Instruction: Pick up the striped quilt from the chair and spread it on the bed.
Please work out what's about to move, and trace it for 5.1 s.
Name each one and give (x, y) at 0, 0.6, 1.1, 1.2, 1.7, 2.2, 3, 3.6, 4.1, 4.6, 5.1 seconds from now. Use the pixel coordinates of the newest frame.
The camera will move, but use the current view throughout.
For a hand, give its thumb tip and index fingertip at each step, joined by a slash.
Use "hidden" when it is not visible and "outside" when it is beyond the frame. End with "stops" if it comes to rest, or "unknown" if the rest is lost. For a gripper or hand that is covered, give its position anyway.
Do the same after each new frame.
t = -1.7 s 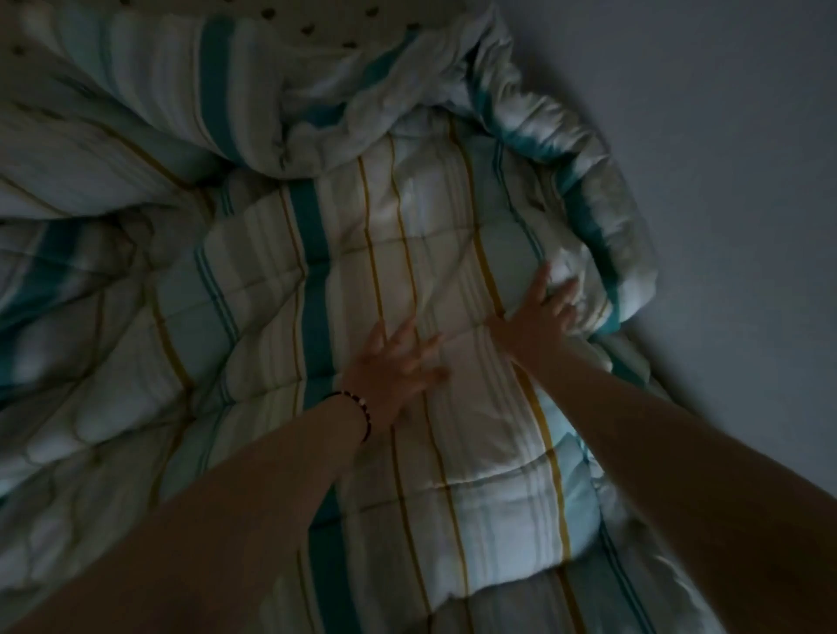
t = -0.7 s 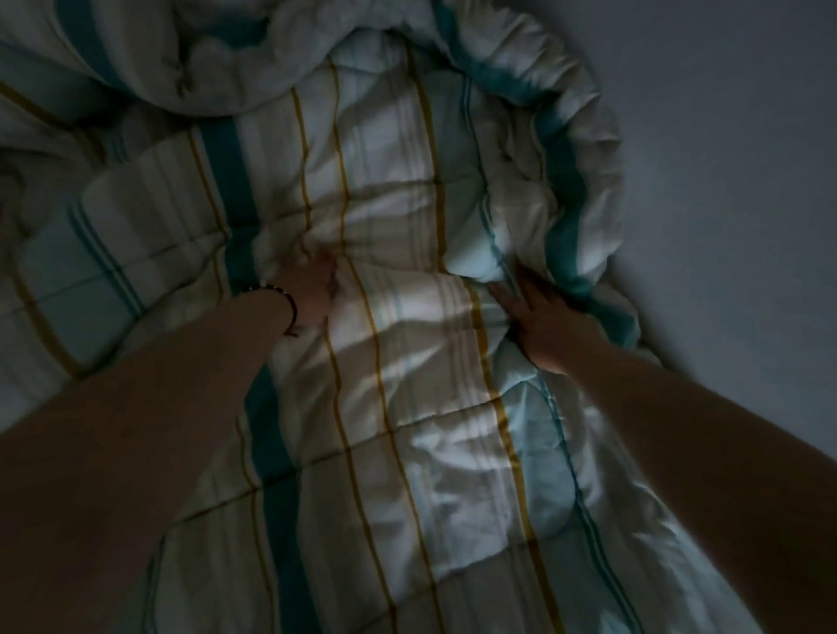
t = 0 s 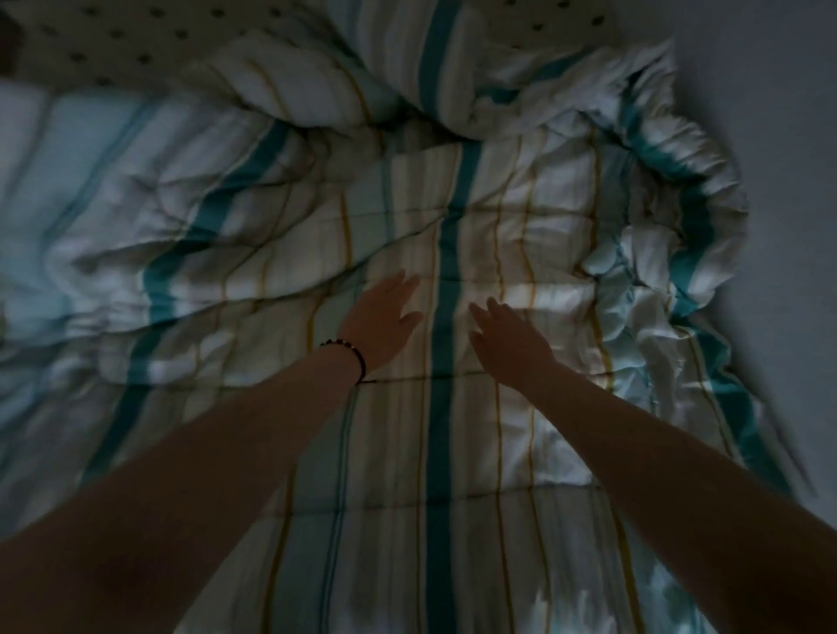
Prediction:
striped quilt: (392, 327) (392, 327) (392, 327) (392, 327) (392, 327) (392, 327) (392, 327) (392, 327) (392, 327) (375, 338) (362, 336)
left hand: (414, 308)/(406, 271) outside unknown
right hand: (469, 330)/(469, 303) outside unknown

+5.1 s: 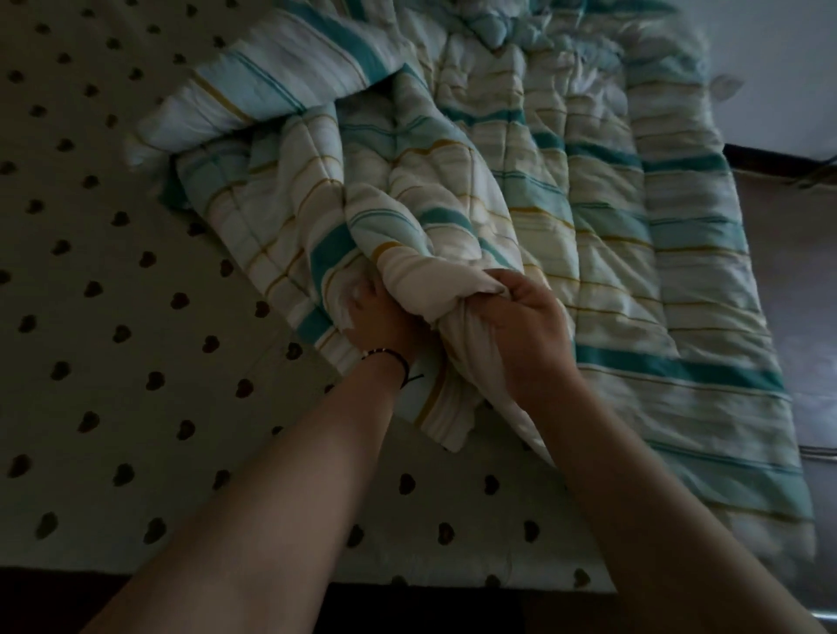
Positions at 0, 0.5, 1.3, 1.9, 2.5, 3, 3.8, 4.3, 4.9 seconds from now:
striped quilt: (510, 222) (490, 241) (459, 239) (443, 237) (433, 245) (357, 237) (405, 252) (406, 241) (373, 249)
left hand: (424, 301)/(382, 276) (132, 255)/(162, 252) (234, 399)/(221, 403) (213, 339)/(198, 316) (252, 324)/(256, 325) outside (128, 331)/(159, 317) (173, 341)/(182, 360) (80, 338)/(96, 340)
right hand: (471, 296)/(460, 283) (350, 383)/(346, 381) (307, 365)/(296, 344) (336, 342)/(339, 328) (255, 317)/(296, 296) outside/(67, 300) (286, 373)/(306, 367) (155, 338)/(215, 297) (142, 348)/(151, 349)

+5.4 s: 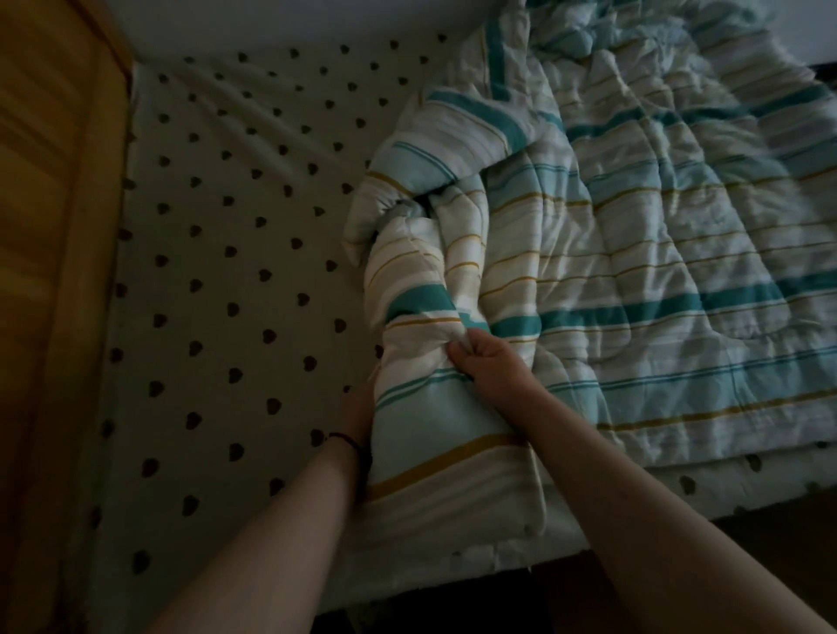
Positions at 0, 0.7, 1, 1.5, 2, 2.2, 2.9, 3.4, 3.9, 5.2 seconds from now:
striped quilt: (588, 235) (393, 323) (377, 325) (395, 326) (369, 353) (348, 361) (388, 355) (427, 338) (457, 357) (436, 316)
left hand: (380, 377)/(388, 381) (110, 491)/(124, 458) (103, 479)/(132, 443) (192, 555)/(210, 490) (190, 522)/(216, 483) (138, 563)/(157, 535) (148, 588)/(164, 545) (311, 489)/(337, 469) (415, 504)/(429, 474) (345, 362)/(349, 338)
right hand: (452, 344)/(458, 364) (242, 455)/(239, 461) (177, 506)/(160, 496) (292, 507)/(297, 458) (301, 488)/(302, 471) (277, 497)/(273, 490) (277, 535)/(260, 520) (418, 470)/(407, 443) (507, 489)/(499, 454) (409, 367)/(401, 341)

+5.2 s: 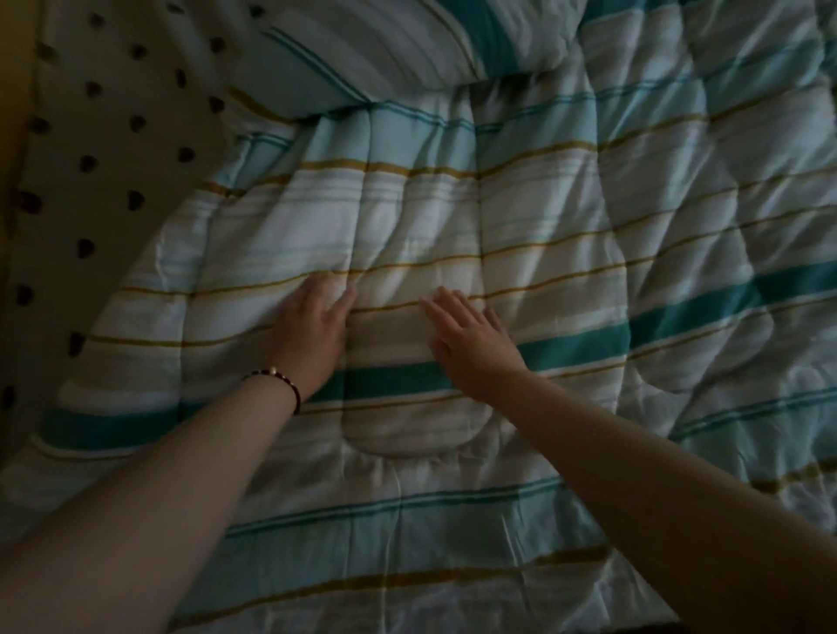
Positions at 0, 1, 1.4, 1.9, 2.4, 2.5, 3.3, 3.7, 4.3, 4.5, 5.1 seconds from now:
striped quilt: (484, 261) (414, 130) (440, 102) (389, 132) (403, 144) (393, 136) (404, 140) (400, 136) (344, 91) (337, 77) (351, 29)
left hand: (341, 326)/(349, 290) (240, 90)/(239, 65) (310, 108)/(313, 101) (189, 26)/(200, 9) (164, 16)/(160, 21) (205, 24)/(191, 11) (277, 132)/(302, 119) (288, 139)/(303, 132) (282, 108)/(313, 102) (284, 39)/(281, 19) (298, 29)/outside
right hand: (438, 339)/(427, 299) (379, 208)/(390, 183) (389, 219)/(399, 194) (384, 202)/(393, 169) (388, 211)/(397, 176) (389, 212)/(398, 176) (392, 215)/(401, 179) (393, 221)/(394, 179) (304, 23)/outside (300, 16)/outside (300, 6)/outside

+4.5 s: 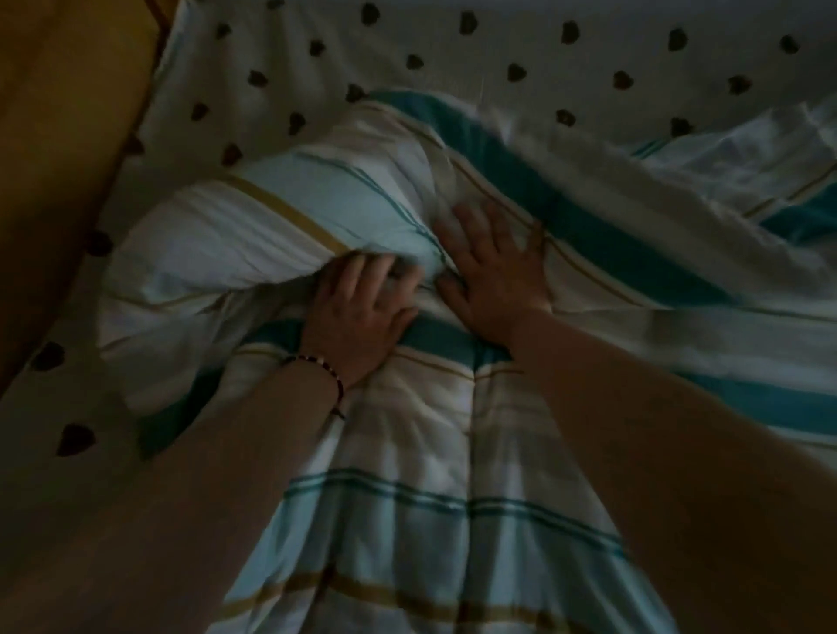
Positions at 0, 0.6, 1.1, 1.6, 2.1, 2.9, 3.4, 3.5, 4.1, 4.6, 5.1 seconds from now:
striped quilt: (471, 379) (508, 300) (524, 311) (505, 318) (506, 304) (488, 329) (417, 270) (409, 266) (402, 243) (389, 221) (455, 225)
left hand: (408, 311)/(411, 280) (431, 277)/(419, 224) (420, 262)/(422, 226) (423, 264)/(426, 230) (419, 271)/(422, 233) (327, 255)/(311, 230) (189, 151)/(172, 119) (189, 134)/(162, 98) (236, 189)/(239, 156) (219, 170)/(207, 141) (243, 227)/(234, 187)
right hand: (440, 276)/(444, 222) (441, 244)/(444, 193) (443, 245)/(447, 204) (444, 246)/(451, 203) (443, 244)/(448, 202) (461, 244)/(477, 188) (409, 117)/(397, 83) (392, 120)/(378, 78) (336, 150)/(326, 130) (314, 107)/(310, 78) (321, 219)/(313, 189)

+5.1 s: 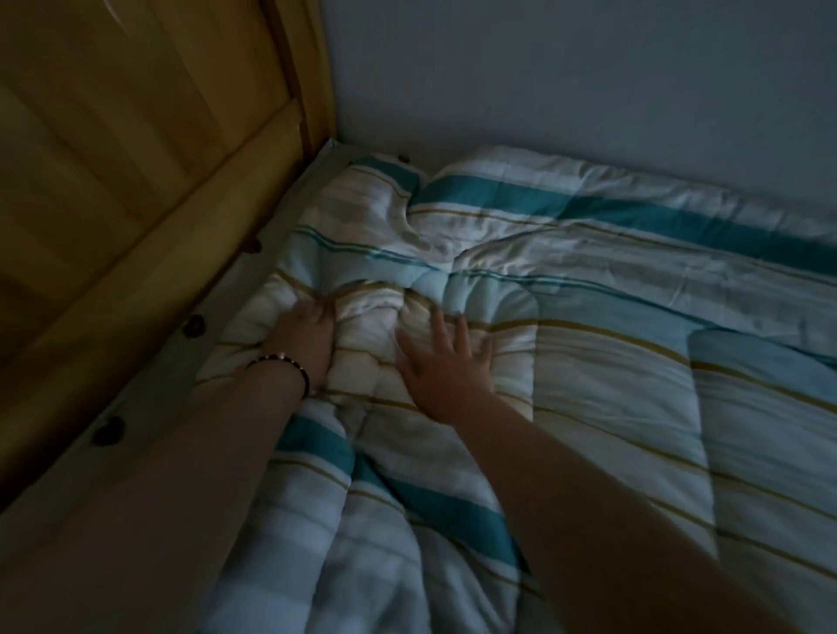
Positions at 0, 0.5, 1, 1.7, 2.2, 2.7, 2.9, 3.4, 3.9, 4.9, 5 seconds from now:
striped quilt: (523, 392) (521, 444) (489, 468) (454, 495) (396, 456) (422, 441) (432, 432) (475, 395) (486, 330) (484, 306) (472, 300)
left hand: (322, 339)/(325, 300) (254, 420)/(271, 411) (214, 534)/(217, 545) (181, 570)/(194, 538) (90, 482)/(96, 459) (126, 474)/(120, 448) (223, 418)/(209, 371) (395, 306)/(383, 282) (374, 173)/(351, 163) (370, 179)/(374, 150) (388, 198)/(390, 159)
right hand: (399, 356)/(398, 325) (308, 437)/(286, 375) (230, 500)/(232, 450) (226, 434)/(216, 455) (178, 440)/(178, 449) (179, 448)/(188, 434) (267, 391)/(252, 386) (449, 310)/(450, 284) (431, 262)/(437, 234) (439, 251)/(445, 218) (436, 251)/(443, 218)

